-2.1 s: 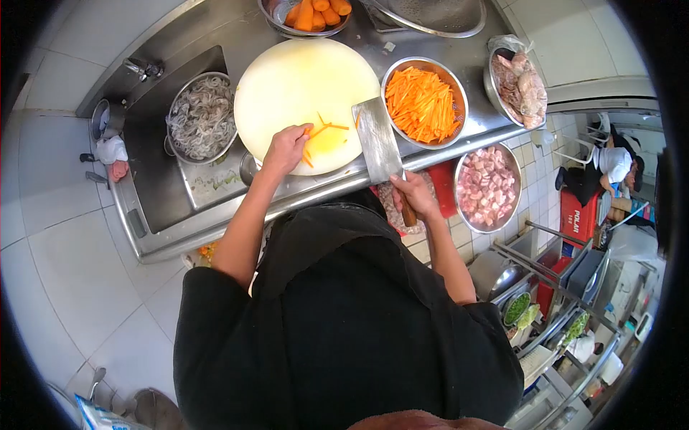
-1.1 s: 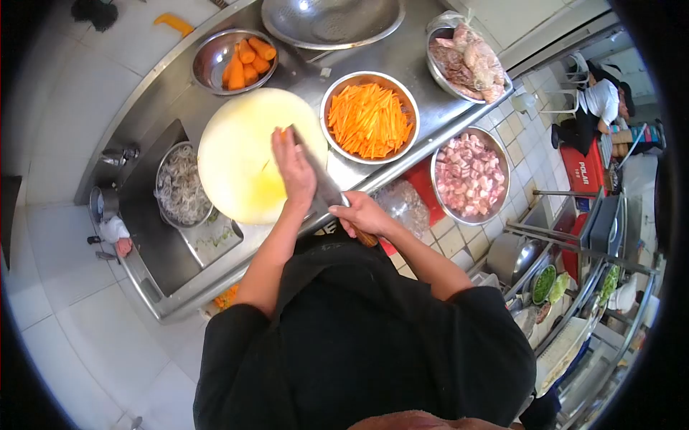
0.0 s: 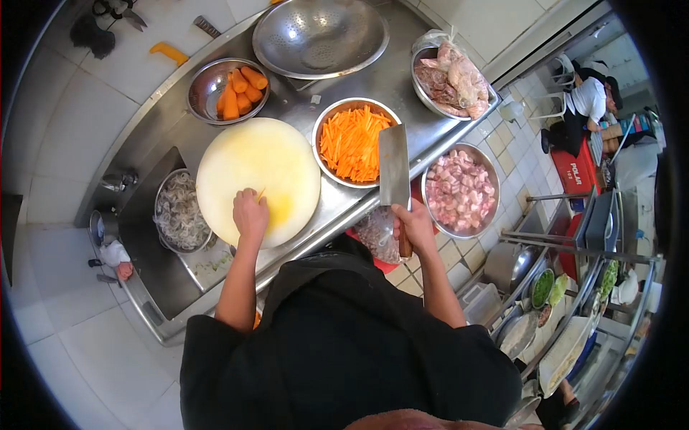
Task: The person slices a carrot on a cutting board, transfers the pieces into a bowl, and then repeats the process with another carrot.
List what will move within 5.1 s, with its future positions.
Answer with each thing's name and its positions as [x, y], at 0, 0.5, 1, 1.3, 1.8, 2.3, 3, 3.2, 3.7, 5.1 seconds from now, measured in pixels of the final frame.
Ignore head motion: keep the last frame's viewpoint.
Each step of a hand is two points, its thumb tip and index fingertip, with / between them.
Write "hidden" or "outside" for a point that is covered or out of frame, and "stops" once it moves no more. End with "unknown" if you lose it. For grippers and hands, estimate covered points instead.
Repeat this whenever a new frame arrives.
steel cleaver with wooden handle: [395, 176] [389, 174] [327, 186] [307, 192] [304, 186] [309, 203] [295, 214] [288, 212] [288, 213] [273, 209]
peeled carrot: [229, 101] [229, 101] [229, 101] [231, 101] [242, 185] [261, 192] [260, 207] [259, 211] stops
left hand: [263, 197]/[258, 194] [292, 175]/[291, 174] [241, 102]/[229, 96] [235, 101]/[228, 99] [243, 183]/[228, 178] [249, 206]/[252, 183] [273, 225]/[260, 204] [272, 228]/[259, 208] [275, 229]/[261, 208] [267, 222]/[260, 211]
right hand: [394, 206]/[393, 210] [389, 203]/[389, 206] [345, 220]/[351, 218] [326, 226]/[334, 217] [321, 217]/[330, 210] [329, 226]/[334, 216] [319, 236]/[326, 229] [314, 233]/[320, 227] [313, 233]/[320, 228] [307, 226]/[308, 223]

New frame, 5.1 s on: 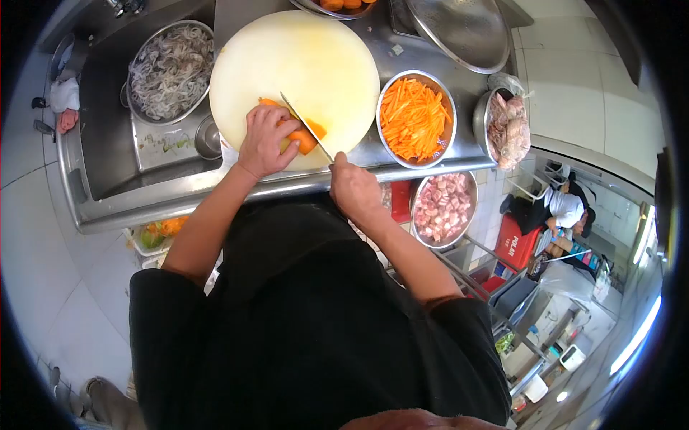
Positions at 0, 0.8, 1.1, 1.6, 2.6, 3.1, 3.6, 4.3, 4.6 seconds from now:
steel cleaver with wooden handle: [311, 131] [306, 126] [320, 146] [305, 125] [314, 148] [307, 132] [300, 123] [305, 129] [308, 136]
right hand: [341, 172]/[343, 168] [331, 167]/[333, 164] [349, 191]/[352, 190] [328, 165]/[332, 165] [332, 193]/[340, 192] [326, 176]/[330, 175] [312, 162]/[317, 164] [319, 166]/[330, 170] [323, 181]/[334, 182]

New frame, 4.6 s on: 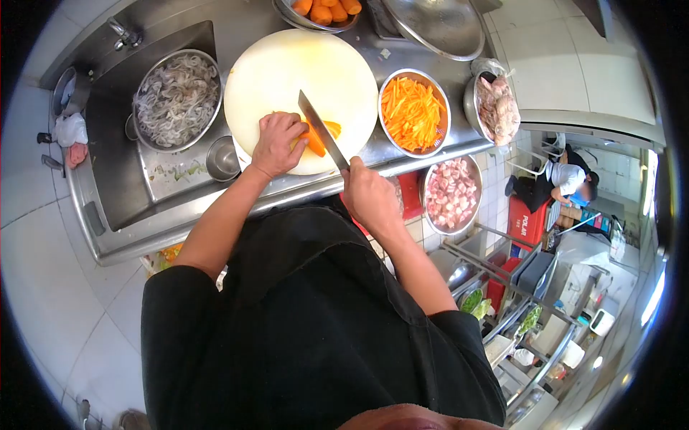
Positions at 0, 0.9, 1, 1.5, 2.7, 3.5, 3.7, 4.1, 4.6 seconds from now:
steel cleaver with wooden handle: [326, 137] [321, 133] [326, 147] [315, 130] [317, 139] [313, 139] [316, 138] [312, 142] [320, 151]
left hand: [306, 141]/[306, 129] [301, 140]/[304, 126] [302, 139]/[304, 126] [300, 139]/[302, 126] [297, 140]/[300, 130] [296, 140]/[297, 130] stops
right hand: [346, 174]/[355, 175] [342, 173]/[347, 175] [349, 187]/[353, 188] [335, 167]/[340, 167] [339, 175]/[340, 172] [336, 178]/[336, 173] [342, 178]/[342, 173] [338, 181]/[339, 176] [344, 191]/[350, 187]

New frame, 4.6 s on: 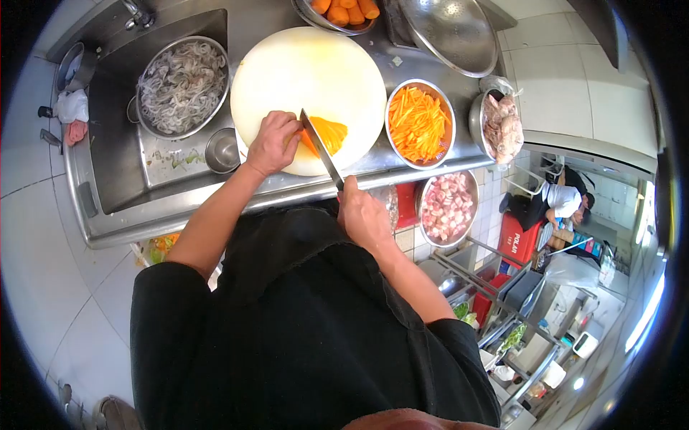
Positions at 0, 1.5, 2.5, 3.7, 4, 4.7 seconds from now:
steel cleaver with wooden handle: [324, 154] [319, 150] [315, 148] stops
left hand: [297, 137]/[301, 126] [294, 138]/[295, 130] [292, 138]/[293, 130] stops
right hand: [344, 196]/[351, 194] [346, 193]/[348, 187] [342, 186]/[344, 180] [336, 176]/[341, 174] [346, 191]/[348, 187] [337, 184]/[341, 179]

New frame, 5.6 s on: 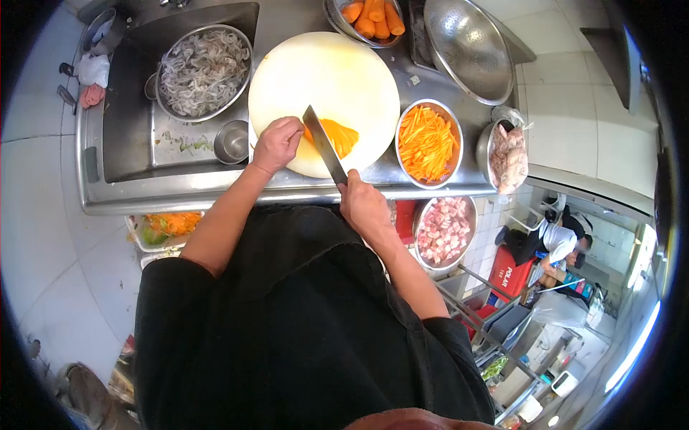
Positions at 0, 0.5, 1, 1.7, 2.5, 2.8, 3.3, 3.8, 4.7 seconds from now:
steel cleaver with wooden handle: [327, 152] [326, 154] [327, 153] [373, 116] [363, 104] stops
left hand: [300, 132]/[301, 129] [301, 131]/[302, 130] [305, 150]/[303, 145] [228, 178]/[222, 164] [346, 163]/[350, 125] [336, 171]/[339, 131] [341, 163]/[345, 127] [338, 161]/[345, 127] [314, 143]/[314, 111]
right hand: [342, 187]/[352, 186] [341, 190]/[349, 189] [337, 181]/[346, 176] [382, 152]/[392, 149] [353, 153]/[354, 136] [350, 159]/[354, 140] [345, 160]/[352, 144] [370, 153]/[377, 138] [385, 148]/[388, 138]

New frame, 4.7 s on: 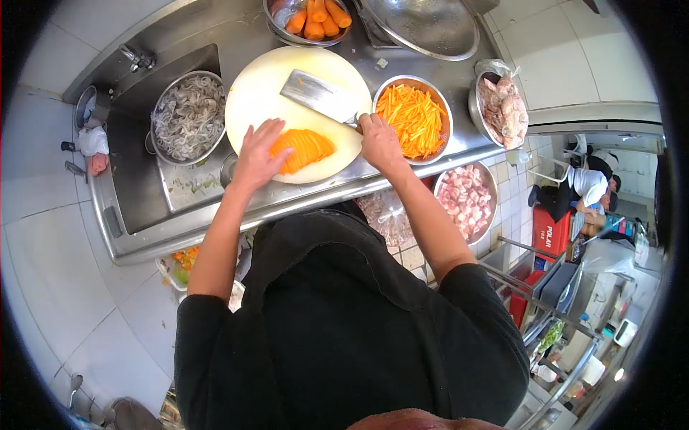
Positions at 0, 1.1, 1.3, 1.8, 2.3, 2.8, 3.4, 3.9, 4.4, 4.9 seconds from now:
steel cleaver with wooden handle: [327, 102] [337, 150] [339, 155] [334, 149] [331, 148] [335, 159] [326, 150] [329, 156] [326, 152] [321, 152]
left hand: [289, 152]/[282, 123] [321, 158]/[323, 148] [320, 156]/[322, 147] [320, 158]/[322, 147] [312, 161]/[313, 149] [312, 160]/[313, 149] [310, 162]/[312, 151] [310, 160]/[311, 149] [301, 164]/[303, 151] [301, 162]/[304, 149]
right hand: [365, 136]/[364, 125] [361, 178]/[361, 178] [366, 183]/[365, 184] [358, 178]/[359, 184] [354, 171]/[356, 182] [361, 185]/[363, 192] [349, 172]/[351, 180] [349, 179]/[351, 188] [351, 174]/[353, 194] [344, 175]/[346, 191]

